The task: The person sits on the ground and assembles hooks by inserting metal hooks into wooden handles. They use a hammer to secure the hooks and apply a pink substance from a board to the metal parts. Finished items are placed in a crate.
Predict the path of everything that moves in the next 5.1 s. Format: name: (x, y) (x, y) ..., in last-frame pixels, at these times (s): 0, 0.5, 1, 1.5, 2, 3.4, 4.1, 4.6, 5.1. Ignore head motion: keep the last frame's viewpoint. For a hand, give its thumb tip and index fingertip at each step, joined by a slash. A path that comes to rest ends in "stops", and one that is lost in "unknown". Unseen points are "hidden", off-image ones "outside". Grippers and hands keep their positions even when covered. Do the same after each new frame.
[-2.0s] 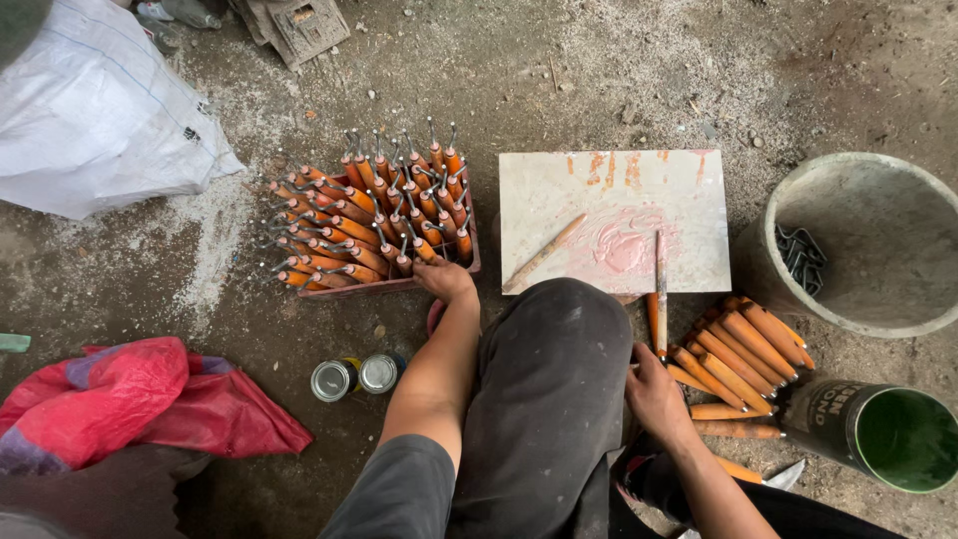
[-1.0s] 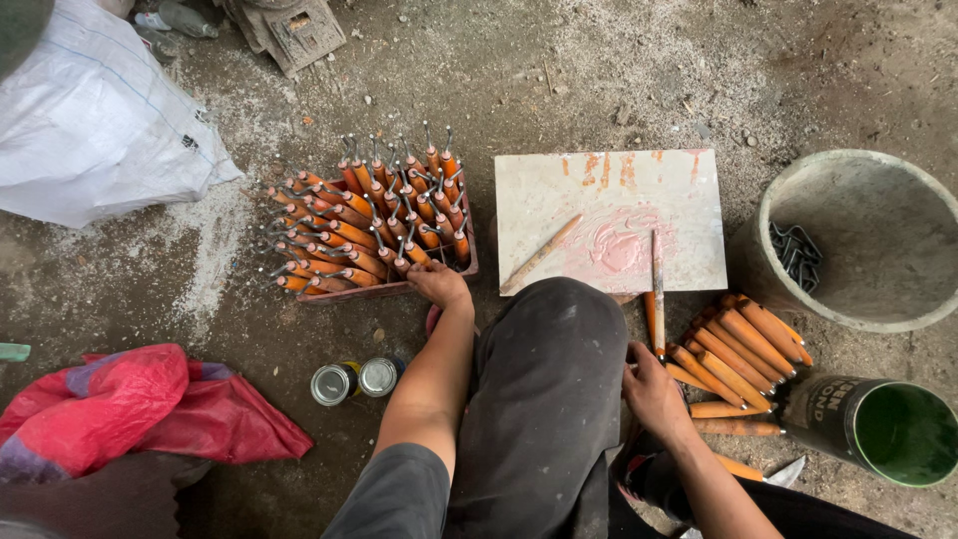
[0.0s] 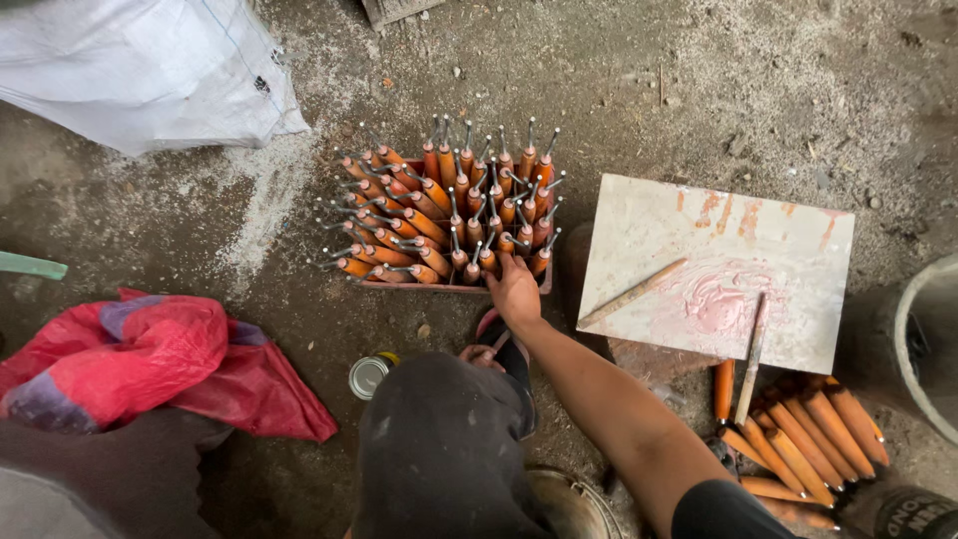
orange wooden handle with metal ferrule: (798, 466) (798, 466) (798, 466) (798, 466) (798, 466) (798, 466) (798, 466) (783, 458) (868, 490)
left hand: (444, 320)/(438, 325) (445, 307)/(442, 315) (395, 296)/(392, 312) (437, 219)/(471, 246) (778, 335)/(767, 320) (743, 374)/(721, 342) (775, 424)/(783, 408) (730, 441)/(762, 429) (830, 494)/(806, 446)
right hand: (486, 275)/(500, 261) (491, 271)/(501, 257) (497, 272)/(513, 260) (652, 403)/(671, 415) outside outside outside outside outside

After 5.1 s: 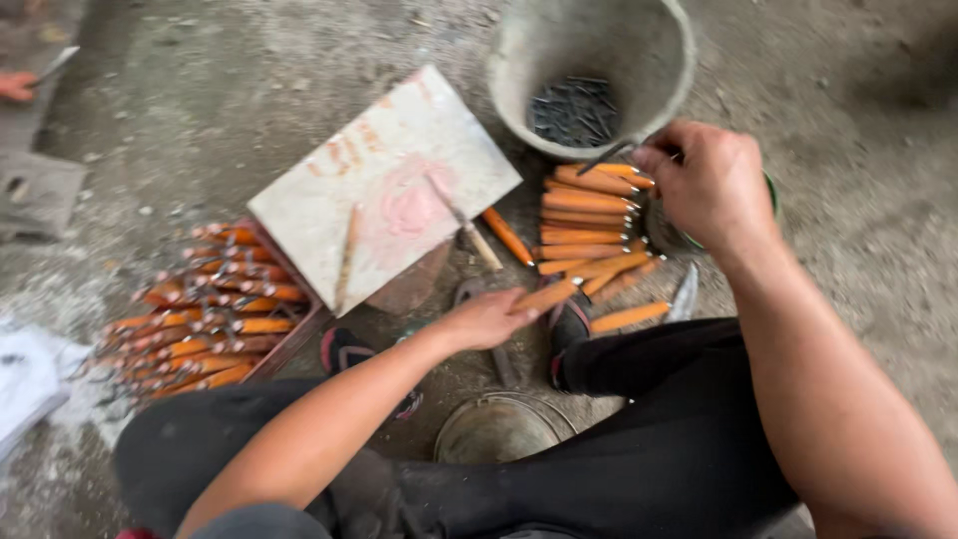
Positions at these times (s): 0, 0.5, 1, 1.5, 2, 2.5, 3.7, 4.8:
orange wooden handle with metal ferrule: (542, 298) (249, 271) (235, 284) (250, 287) (251, 287) (256, 287) (259, 288) (269, 286)
bent metal hook: (611, 153) (438, 234) (433, 236) (426, 231) (444, 235) (431, 230) (433, 236) (439, 231)
left hand: (533, 320)/(518, 293) (240, 236)/(282, 237) (246, 245)/(272, 251) (266, 249)/(286, 255) (269, 249)/(290, 254) (274, 249)/(294, 252) (281, 249)/(296, 253) (288, 248)/(305, 252)
right hand: (637, 155)/(648, 148) (450, 232)/(455, 239) (445, 244)/(457, 242) (440, 231)/(447, 234) (459, 243)/(464, 251) (443, 230)/(454, 241) (449, 229)/(452, 246) (443, 243)/(449, 255)

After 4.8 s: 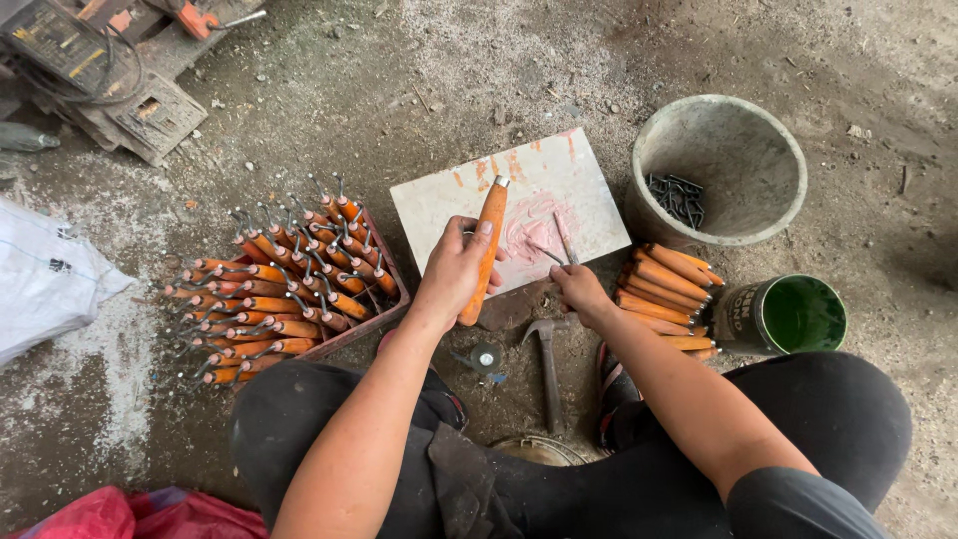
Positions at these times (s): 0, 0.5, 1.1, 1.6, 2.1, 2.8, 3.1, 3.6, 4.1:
orange wooden handle with metal ferrule: (484, 253) (474, 249) (490, 235) (507, 240) (522, 254) (537, 295) (546, 301) (551, 309) (537, 312)
bent metal hook: (549, 255) (544, 265) (555, 244) (608, 223) (618, 233) (605, 290) (624, 293) (613, 307) (598, 306)
left hand: (487, 225)/(486, 233) (496, 228)/(482, 221) (514, 247)/(495, 219) (532, 255)/(518, 222) (547, 269)/(537, 234) (556, 326)/(557, 260) (560, 329)/(574, 284) (561, 332)/(582, 294) (547, 331)/(568, 296)
right hand: (552, 266)/(549, 279) (548, 279)/(549, 291) (561, 260)/(563, 271) (635, 240)/(627, 272) (642, 256)/(637, 275) (605, 312)/(626, 306) (642, 313)/(659, 305) (617, 328)/(634, 322) (604, 327)/(622, 319)

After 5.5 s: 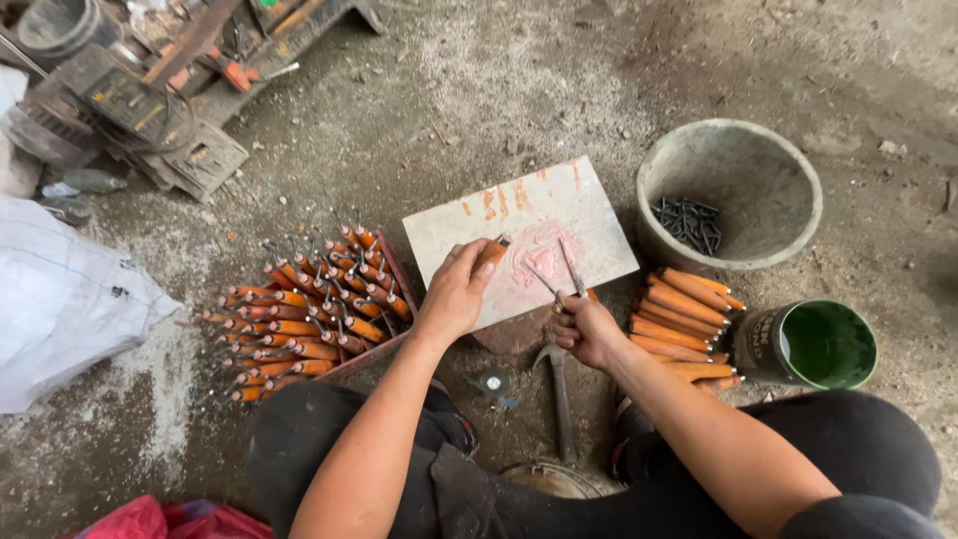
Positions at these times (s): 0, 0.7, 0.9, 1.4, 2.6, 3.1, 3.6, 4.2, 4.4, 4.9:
orange wooden handle with metal ferrule: (482, 265) (514, 262) (511, 264) (500, 283) (533, 323) (533, 323) (521, 347) (532, 336) (535, 327) (542, 318)
bent metal hook: (545, 283) (568, 258) (578, 260) (598, 268) (604, 313) (592, 316) (594, 321) (605, 323) (599, 319) (592, 317)
left hand: (489, 264)/(484, 240) (530, 269)/(524, 240) (527, 274)/(525, 243) (531, 295)/(537, 265) (548, 327)/(558, 312) (545, 313)/(555, 308) (554, 345)/(556, 314) (550, 352)/(557, 319) (557, 339)/(560, 321) (561, 331)/(560, 314)
right hand: (563, 293)/(564, 311) (590, 281)/(584, 304) (599, 278)/(594, 302) (623, 292)/(646, 294) (643, 328)/(632, 317) (606, 340)/(622, 333) (608, 335)/(619, 329) (628, 338)/(635, 330) (618, 341)/(626, 330) (598, 339)/(616, 332)

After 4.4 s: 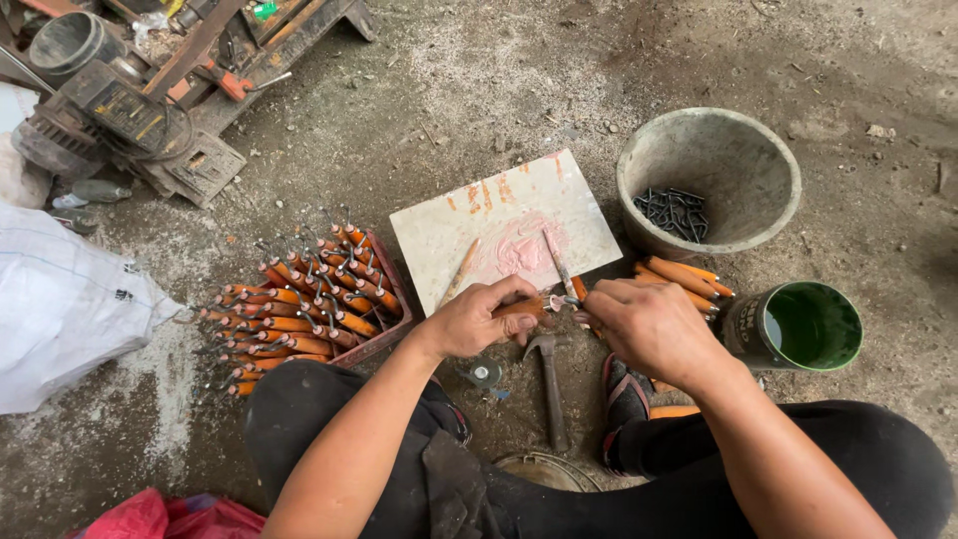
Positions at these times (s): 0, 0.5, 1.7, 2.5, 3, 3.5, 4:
orange wooden handle with metal ferrule: (512, 313) (519, 305) (506, 325) (538, 305) (533, 316) (516, 331) (512, 343)
bent metal hook: (570, 302) (564, 301) (562, 297) (500, 221) (508, 221) (475, 235) (476, 242)
left hand: (533, 324)/(537, 308) (537, 317)/(537, 301) (521, 306)/(542, 303) (518, 278)/(521, 256) (516, 287)/(497, 224) (518, 296)/(507, 240) (518, 316)/(499, 268)
right hand: (589, 323)/(597, 312) (571, 322)/(588, 315) (576, 319)/(581, 308) (542, 298)/(548, 267) (506, 319)/(514, 310) (505, 316)/(503, 311) (535, 312)/(497, 328)

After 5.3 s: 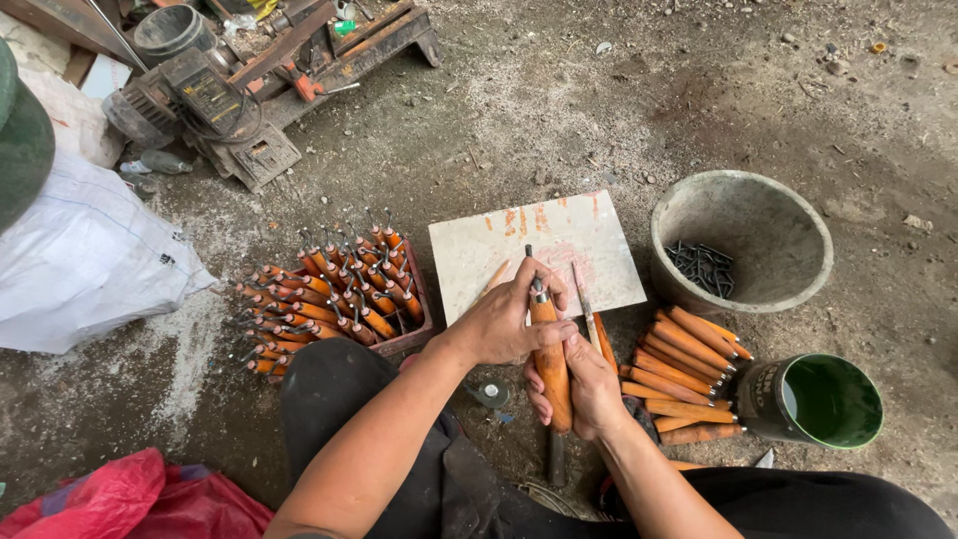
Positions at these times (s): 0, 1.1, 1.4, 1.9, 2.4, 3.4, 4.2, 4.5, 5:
orange wooden handle with metal ferrule: (549, 356) (544, 319) (541, 313) (541, 322) (546, 313) (521, 300) (540, 297) (547, 306) (544, 305)
bent metal hook: (531, 262) (551, 240) (576, 234) (589, 251) (534, 225) (563, 238) (590, 258) (600, 270) (595, 268)
claw hammer: (557, 440) (557, 440) (557, 440) (557, 440) (557, 440) (558, 408) (699, 393) (688, 393) (701, 407)
left hand: (569, 332)/(550, 289) (563, 317)/(531, 235) (553, 297)/(567, 287) (562, 314)/(565, 301) (573, 300)/(549, 281) (551, 294)/(547, 288) (567, 303)/(555, 293) (575, 313)/(557, 303) (573, 310)/(557, 304)
right hand: (574, 331)/(537, 339) (544, 329)/(544, 304) (575, 319)/(581, 299) (596, 309)/(601, 297) (567, 318)/(549, 303) (543, 418)/(562, 411) (716, 398)/(701, 379) (697, 390)/(688, 389) (705, 401)/(693, 410)

